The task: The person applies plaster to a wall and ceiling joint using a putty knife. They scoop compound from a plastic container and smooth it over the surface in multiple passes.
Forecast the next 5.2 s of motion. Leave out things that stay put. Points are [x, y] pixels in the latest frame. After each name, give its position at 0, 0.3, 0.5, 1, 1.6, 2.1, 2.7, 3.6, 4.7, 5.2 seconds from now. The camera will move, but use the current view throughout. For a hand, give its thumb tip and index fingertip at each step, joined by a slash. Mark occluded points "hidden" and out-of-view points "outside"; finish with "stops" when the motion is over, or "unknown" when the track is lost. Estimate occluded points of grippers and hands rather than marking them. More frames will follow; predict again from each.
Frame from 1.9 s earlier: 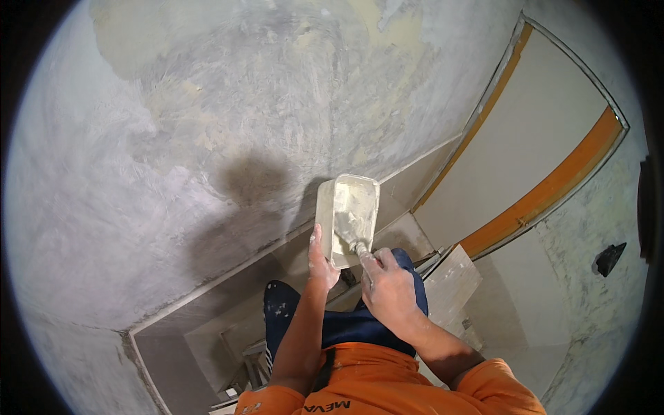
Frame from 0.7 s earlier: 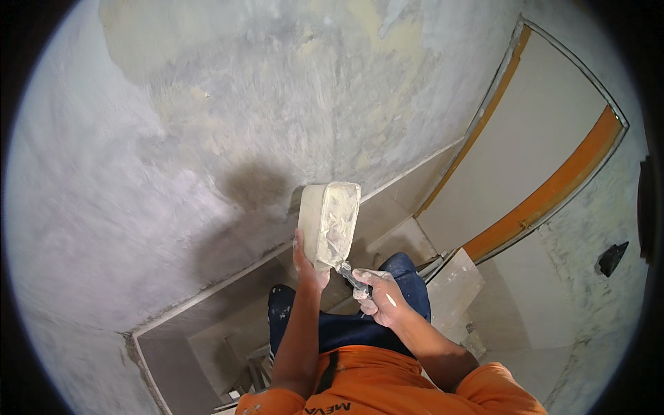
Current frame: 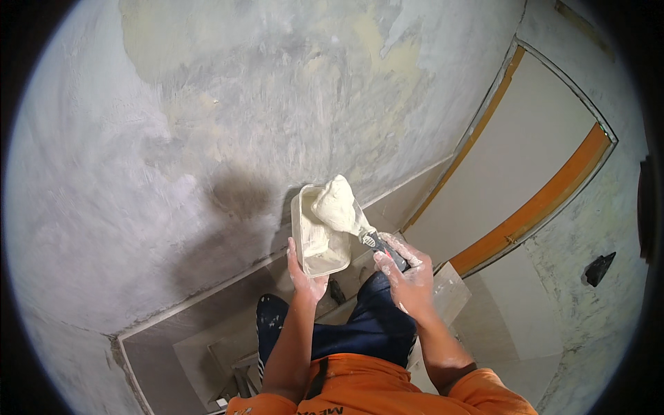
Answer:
putty knife: [365, 231] [358, 224] [355, 221] [350, 242] [328, 277] [332, 267] [359, 238] [358, 247] [341, 267] [352, 278]
right hand: [378, 254]/[378, 240] [379, 253]/[382, 231] [378, 251]/[380, 227] [366, 265]/[366, 248] [340, 287]/[333, 287] [342, 277]/[336, 283] [373, 262]/[377, 246] [371, 271]/[375, 253] [352, 289]/[352, 270] [361, 304]/[360, 288]

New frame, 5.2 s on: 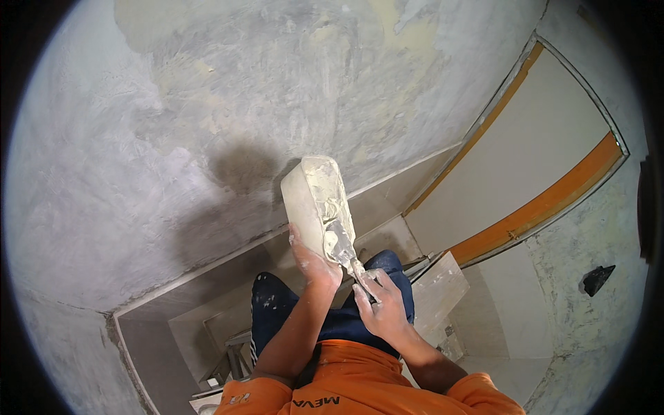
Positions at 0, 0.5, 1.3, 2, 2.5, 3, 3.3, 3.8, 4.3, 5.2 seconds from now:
plastic tub of plaster: [316, 204] [310, 201] [295, 197] [307, 198] [302, 200] [328, 212] [329, 216] [322, 206] [321, 202] [264, 194]
putty knife: [352, 264] [357, 268] [364, 276] [350, 259] [380, 259] [389, 201] [384, 192] [367, 231] [351, 244] [364, 203]
left hand: [290, 225]/[310, 207] [282, 225]/[301, 205] [272, 221]/[290, 205] [280, 225]/[300, 202] [278, 222]/[283, 204] [289, 210]/[312, 203] [294, 210]/[313, 205] [278, 211]/[299, 202] [283, 219]/[299, 210] [231, 236]/[246, 197]
right hand: [359, 291]/[359, 274] [367, 295]/[365, 280] [373, 299]/[373, 283] [358, 267]/[352, 279] [398, 275]/[396, 266] [411, 182]/[420, 179] [389, 177]/[399, 170] [391, 200]/[394, 208] [375, 226]/[374, 230] [430, 225]/[363, 202]

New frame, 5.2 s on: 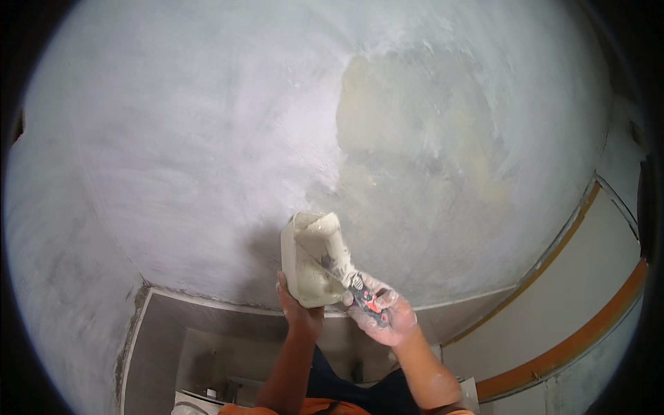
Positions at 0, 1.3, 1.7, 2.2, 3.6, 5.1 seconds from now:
plastic tub of plaster: [309, 264] [284, 229] [274, 231] [276, 232] [257, 239] [265, 237]
putty knife: [345, 272] [325, 127] [329, 123] [329, 138] [328, 230] [309, 92]
left hand: [279, 273]/[299, 262] [256, 252]/[281, 237] [251, 253]/[270, 236] [252, 256]/[275, 240] [232, 258]/[250, 244] [240, 256]/[255, 245]
right hand: [381, 298]/[349, 275] [359, 150]/[341, 129] [359, 148]/[343, 131] [355, 156]/[355, 135] [331, 241]/[329, 248] [321, 106]/[323, 124]

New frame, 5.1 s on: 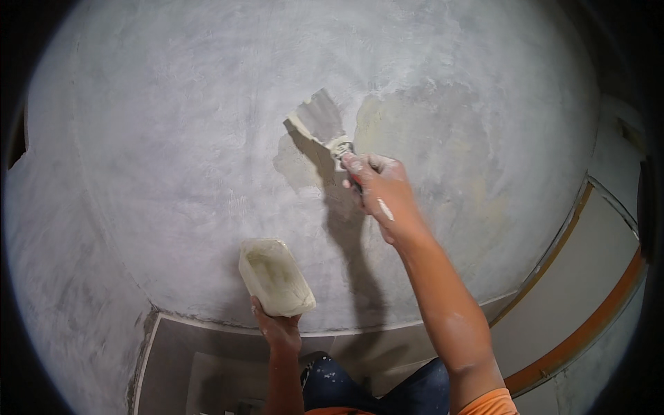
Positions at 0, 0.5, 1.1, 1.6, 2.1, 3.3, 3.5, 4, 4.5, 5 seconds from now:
plastic tub of plaster: [276, 278] [278, 279] [275, 280] [279, 279] [275, 279] [273, 284] [268, 287] [273, 287] [269, 288] [266, 289]
putty knife: [335, 143] [357, 252] [341, 287] [332, 196] [344, 269] [351, 308] [345, 286] [350, 308] [338, 248] [347, 301]
left hand: [252, 300]/[265, 284] [251, 301]/[265, 286] [249, 299]/[265, 285] [269, 304]/[265, 286] [250, 298]/[263, 284] [248, 302]/[259, 287] [246, 306]/[256, 294] [250, 306]/[260, 294] [246, 308]/[257, 295] [245, 308]/[254, 297]
right hand: [349, 161]/[349, 180] [359, 261]/[355, 276] [344, 295]/[345, 307] [336, 218]/[332, 232] [346, 279]/[341, 288] [352, 314]/[349, 321] [350, 296]/[346, 302] [352, 314]/[352, 325] [341, 263]/[337, 276] [350, 311]/[349, 321]

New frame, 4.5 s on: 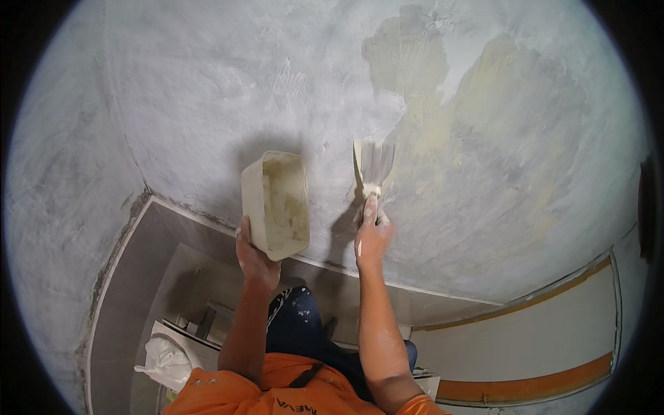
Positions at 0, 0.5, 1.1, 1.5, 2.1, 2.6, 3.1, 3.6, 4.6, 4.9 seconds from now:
plastic tub of plaster: [276, 204] [272, 204] [285, 214] [285, 215] [280, 225] [278, 225] [282, 226] [301, 229] [294, 227] [292, 231]
putty knife: [371, 185] [354, 246] [365, 267] [354, 255] [363, 221] [357, 270] [350, 274] [379, 222] [360, 281] [364, 257]
left hand: [241, 221]/[259, 208] [239, 221]/[255, 208] [254, 225]/[269, 215] [256, 222]/[271, 212] [248, 232]/[263, 223] [247, 232]/[262, 224] [252, 232]/[267, 224] [269, 232]/[284, 225] [263, 230]/[279, 223] [261, 234]/[277, 227]
right hand: [369, 204]/[357, 216] [353, 258]/[348, 267] [364, 276]/[357, 285] [355, 260]/[353, 273] [359, 234]/[357, 244] [354, 280]/[351, 288] [351, 280]/[351, 289] [371, 237]/[367, 243] [359, 289]/[353, 298] [364, 270]/[358, 278]

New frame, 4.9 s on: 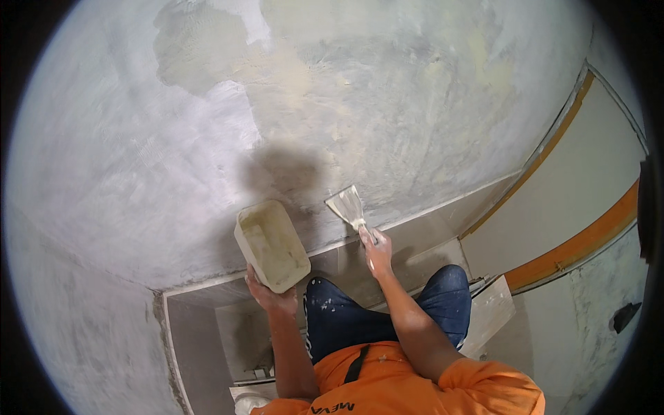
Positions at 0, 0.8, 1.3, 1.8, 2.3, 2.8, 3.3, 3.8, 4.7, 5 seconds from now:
plastic tub of plaster: [272, 245] [289, 247] [305, 248] [384, 210] [410, 211] [424, 221] [402, 206] [400, 206] [401, 207] [402, 212]
putty knife: [356, 219] [347, 206] [400, 250] [444, 246] [441, 253] [441, 270] [441, 286] [462, 270] [460, 285] [472, 266]
left hand: [247, 266]/[259, 249] [266, 264]/[281, 248] [282, 261]/[296, 248] [357, 220]/[371, 211] [388, 228]/[405, 217] [406, 248]/[420, 231] [383, 233]/[399, 219] [380, 233]/[408, 215] [382, 239]/[404, 218] [379, 231]/[397, 225]
right hand: [363, 231]/[364, 241] [356, 220]/[360, 224] [394, 254]/[392, 263] [458, 252]/[436, 267] [447, 263]/[434, 281] [446, 282]/[444, 298] [444, 297]/[443, 310] [461, 284]/[459, 276] [459, 301]/[466, 288] [479, 286]/[488, 271]

